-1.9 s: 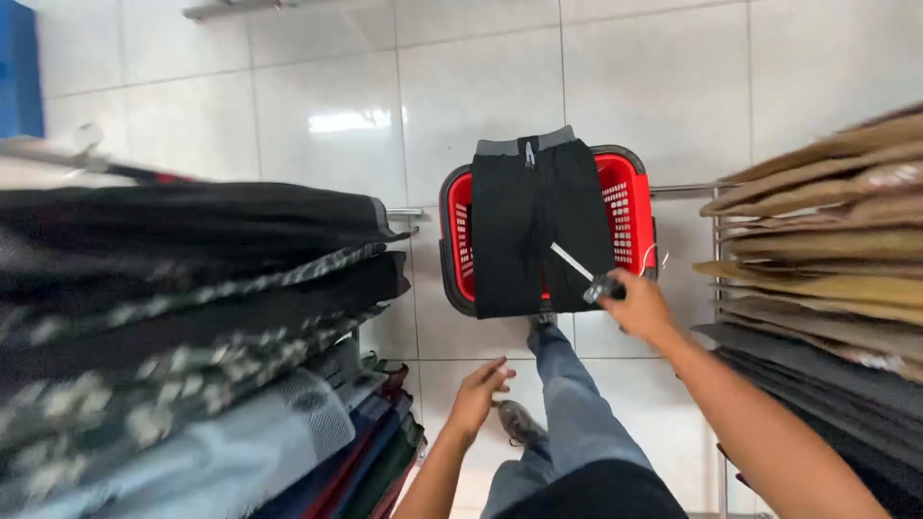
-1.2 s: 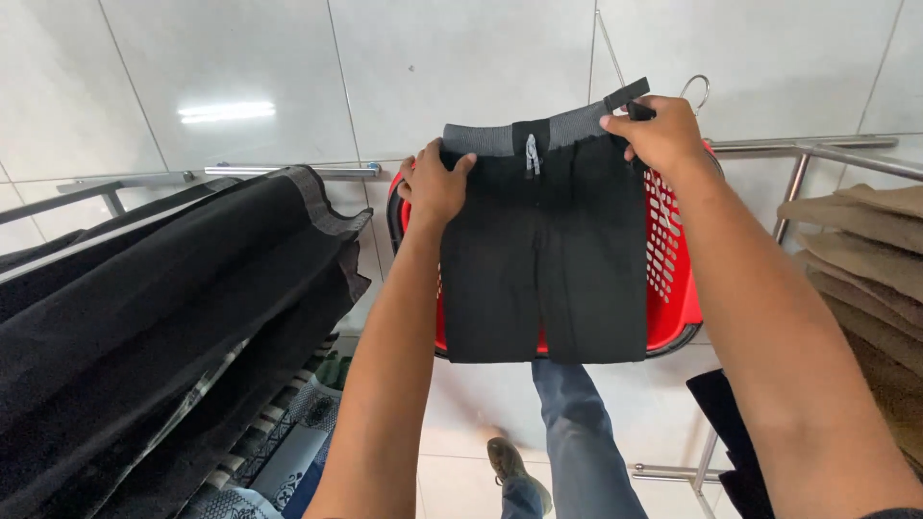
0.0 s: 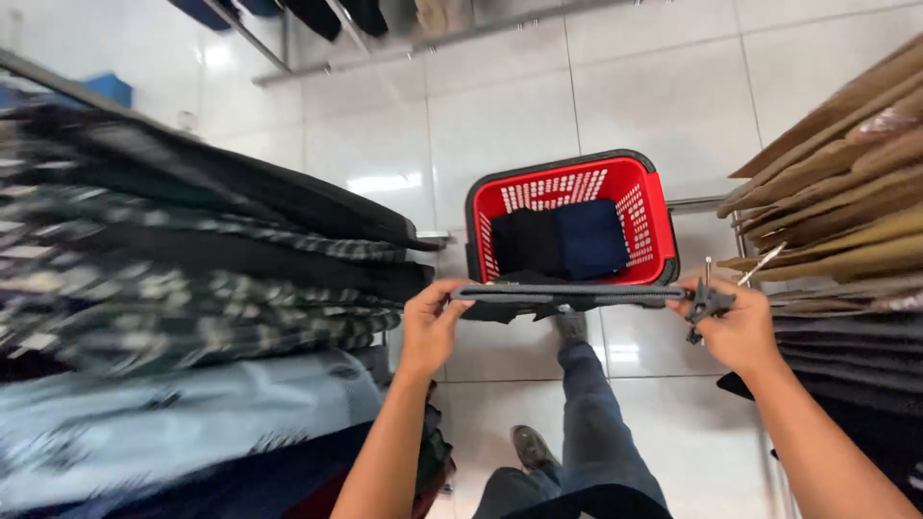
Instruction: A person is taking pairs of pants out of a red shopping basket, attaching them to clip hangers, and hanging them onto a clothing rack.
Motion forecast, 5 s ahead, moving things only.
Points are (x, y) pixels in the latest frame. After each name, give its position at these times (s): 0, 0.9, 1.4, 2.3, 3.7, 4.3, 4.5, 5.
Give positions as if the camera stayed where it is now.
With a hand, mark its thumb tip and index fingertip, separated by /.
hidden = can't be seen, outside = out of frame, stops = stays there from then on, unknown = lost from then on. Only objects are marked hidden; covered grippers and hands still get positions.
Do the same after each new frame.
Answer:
black pants with gray waistband: (555, 301) outside outside outside outside outside outside outside
metal and black clip hanger: (707, 300) outside outside outside outside outside outside outside
left hand: (468, 299)/(471, 287) outside outside outside outside outside outside outside
right hand: (686, 311)/(680, 293) outside outside outside outside outside/(658, 443) (662, 459)/(654, 443) (646, 501)/(634, 479)

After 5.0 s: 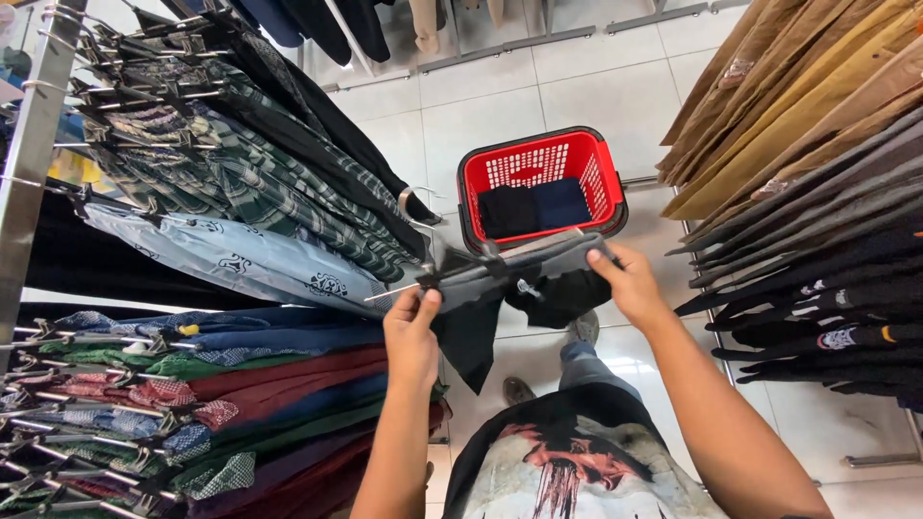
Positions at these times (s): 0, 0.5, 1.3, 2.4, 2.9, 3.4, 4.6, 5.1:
black pants with gray waistband: (512, 293) (529, 308) (538, 314) (536, 334) (532, 332) (534, 333) (526, 308) (530, 310)
metal and black clip hanger: (461, 268) (514, 280) (509, 294) (504, 305) (503, 308) (505, 307) (520, 278) (527, 285)
left hand: (441, 287)/(438, 279) (486, 297)/(486, 289) (537, 317)/(515, 273) (524, 307)/(519, 293) (531, 317)/(518, 302) (533, 326)/(523, 286) (509, 287)/(466, 298) (514, 291)/(478, 286)
right hand: (585, 250)/(578, 246) (561, 271)/(537, 277) (534, 302)/(553, 317) (553, 317)/(545, 329) (548, 318)/(538, 325) (552, 316)/(561, 312) (567, 281)/(645, 264) (546, 288)/(571, 267)

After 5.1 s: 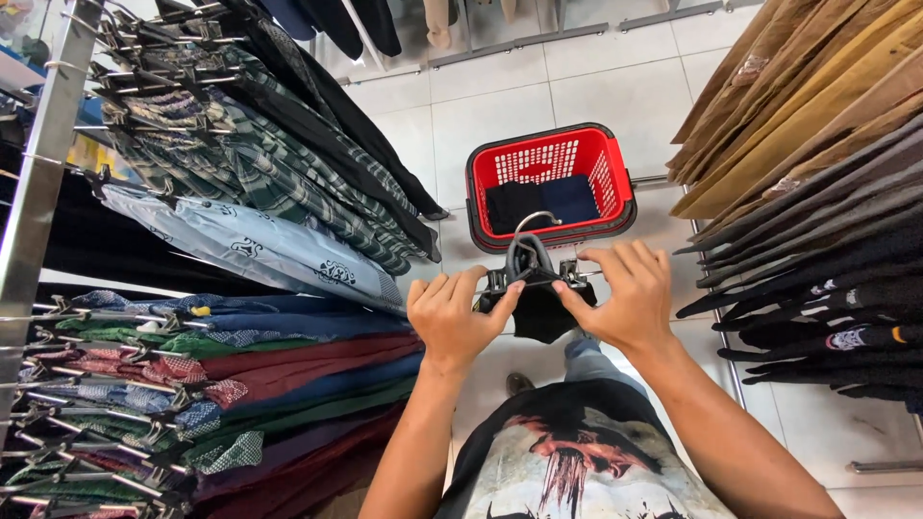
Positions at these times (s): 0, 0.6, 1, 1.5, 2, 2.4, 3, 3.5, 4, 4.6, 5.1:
black pants with gray waistband: (537, 300) (543, 307) (546, 303) (551, 317) (555, 316) (557, 302) (543, 304) (543, 308) (533, 311) (533, 324) (536, 319)
left hand: (521, 281)/(485, 275) (504, 288)/(476, 278) (469, 294)/(458, 269) (384, 340)/(490, 291) (374, 300)/(497, 286) (414, 258)/(481, 278) (419, 231)/(468, 260) (422, 234)/(461, 261) (395, 230)/(441, 258) (399, 237)/(450, 267) (399, 238)/(447, 270)
right hand: (553, 279)/(578, 259) (581, 270)/(588, 254) (597, 276)/(605, 257) (600, 301)/(601, 272) (599, 280)/(600, 251) (604, 289)/(606, 242) (621, 261)/(605, 238) (606, 251)/(611, 239) (643, 261)/(598, 242) (648, 242)/(615, 288) (645, 210)/(619, 255)

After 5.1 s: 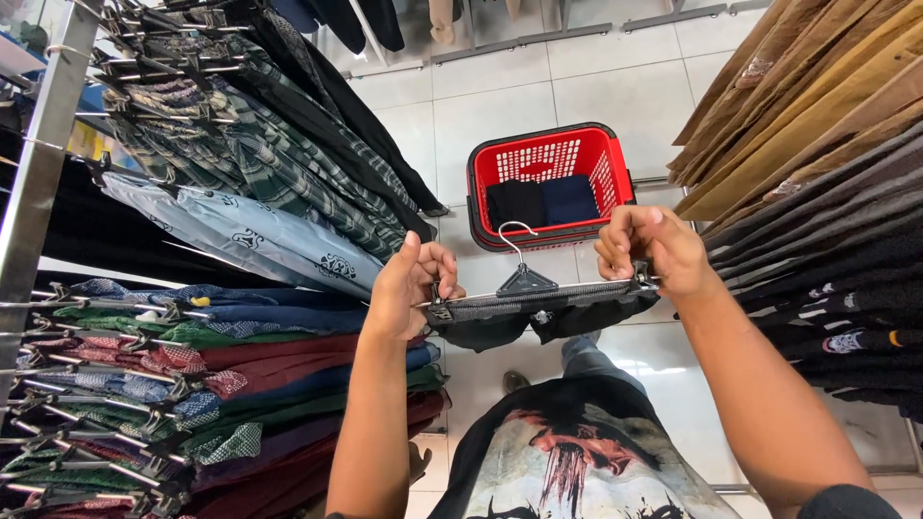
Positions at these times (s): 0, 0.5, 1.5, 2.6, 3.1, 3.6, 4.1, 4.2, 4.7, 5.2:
black pants with gray waistband: (542, 316) (542, 310) (527, 317) (542, 292) (544, 287) (557, 268) (580, 236) (577, 237) (581, 270) (581, 289)
metal and black clip hanger: (526, 283) (529, 280) (548, 284) (571, 242) (570, 238) (579, 208) (595, 180) (596, 182) (582, 219) (602, 257)
left hand: (405, 232)/(452, 265) (396, 227)/(444, 269) (453, 236)/(471, 272) (481, 267)/(465, 252) (475, 263)/(457, 254) (475, 284)/(466, 264) (515, 405)/(514, 386) (514, 401)/(513, 382) (491, 346)/(487, 324) (535, 280)/(538, 257)
right hand: (654, 209)/(627, 253) (659, 193)/(628, 241) (567, 295)/(565, 282) (582, 248)/(564, 239) (575, 233)/(569, 242) (585, 214)/(592, 210) (601, 177)/(604, 172) (606, 184)/(602, 184) (588, 218)/(573, 211) (602, 258)/(583, 252)

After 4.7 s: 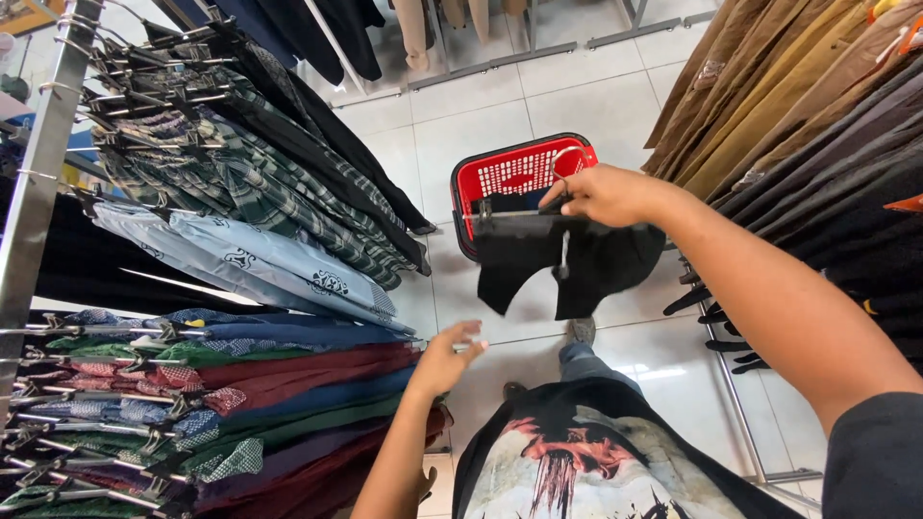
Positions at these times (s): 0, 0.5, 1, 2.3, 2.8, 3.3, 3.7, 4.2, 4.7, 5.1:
black pants with gray waistband: (565, 259) (566, 278) (656, 313) outside outside outside outside outside outside outside
metal and black clip hanger: (560, 206) (577, 244) (701, 276) outside outside outside stops
left hand: (486, 344)/(481, 325) (522, 275)/(523, 252) (621, 281)/(625, 260) outside outside outside outside outside outside outside/(915, 390)
right hand: (567, 209)/(553, 205) (583, 245)/(565, 243) (775, 308)/(759, 287) outside outside outside outside outside outside outside

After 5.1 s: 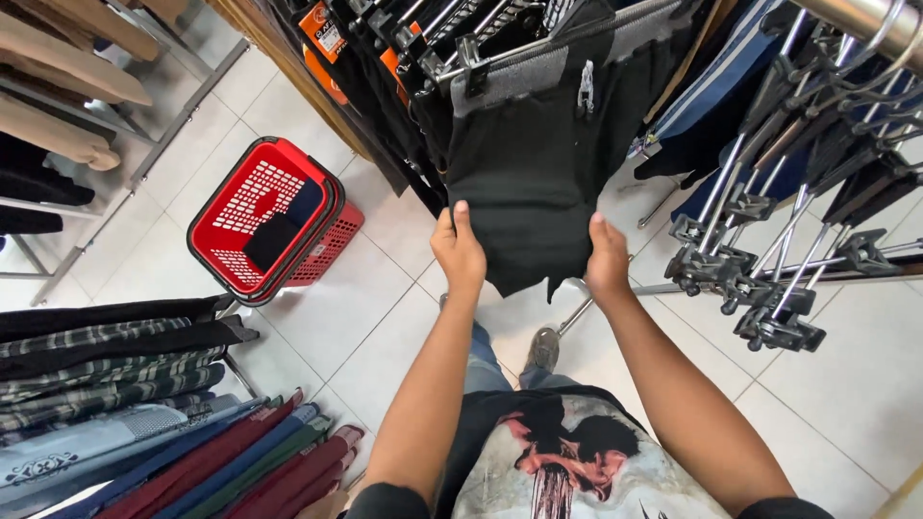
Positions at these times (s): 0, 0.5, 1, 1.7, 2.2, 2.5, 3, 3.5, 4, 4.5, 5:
black pants with gray waistband: (534, 161) (542, 174) (536, 165) (534, 176) (533, 177) (534, 171) (525, 177) (531, 172) (532, 178) (525, 186) (536, 208)
left hand: (457, 209)/(470, 232) (481, 259)/(492, 272) (459, 232)/(473, 262) (495, 268)/(493, 266) (492, 264)/(507, 288) (463, 261)/(477, 290) (453, 240)/(470, 231) (477, 273)/(489, 305) (461, 271)/(478, 296) (449, 256)/(473, 249) (489, 286)/(505, 296)
right hand: (596, 215)/(575, 226) (595, 247)/(581, 262) (605, 213)/(591, 250) (578, 270)/(571, 277) (580, 255)/(571, 288) (613, 237)/(593, 272) (568, 280)/(555, 257) (605, 249)/(594, 291) (595, 250)/(588, 296) (568, 291)/(547, 279) (574, 270)/(561, 278)

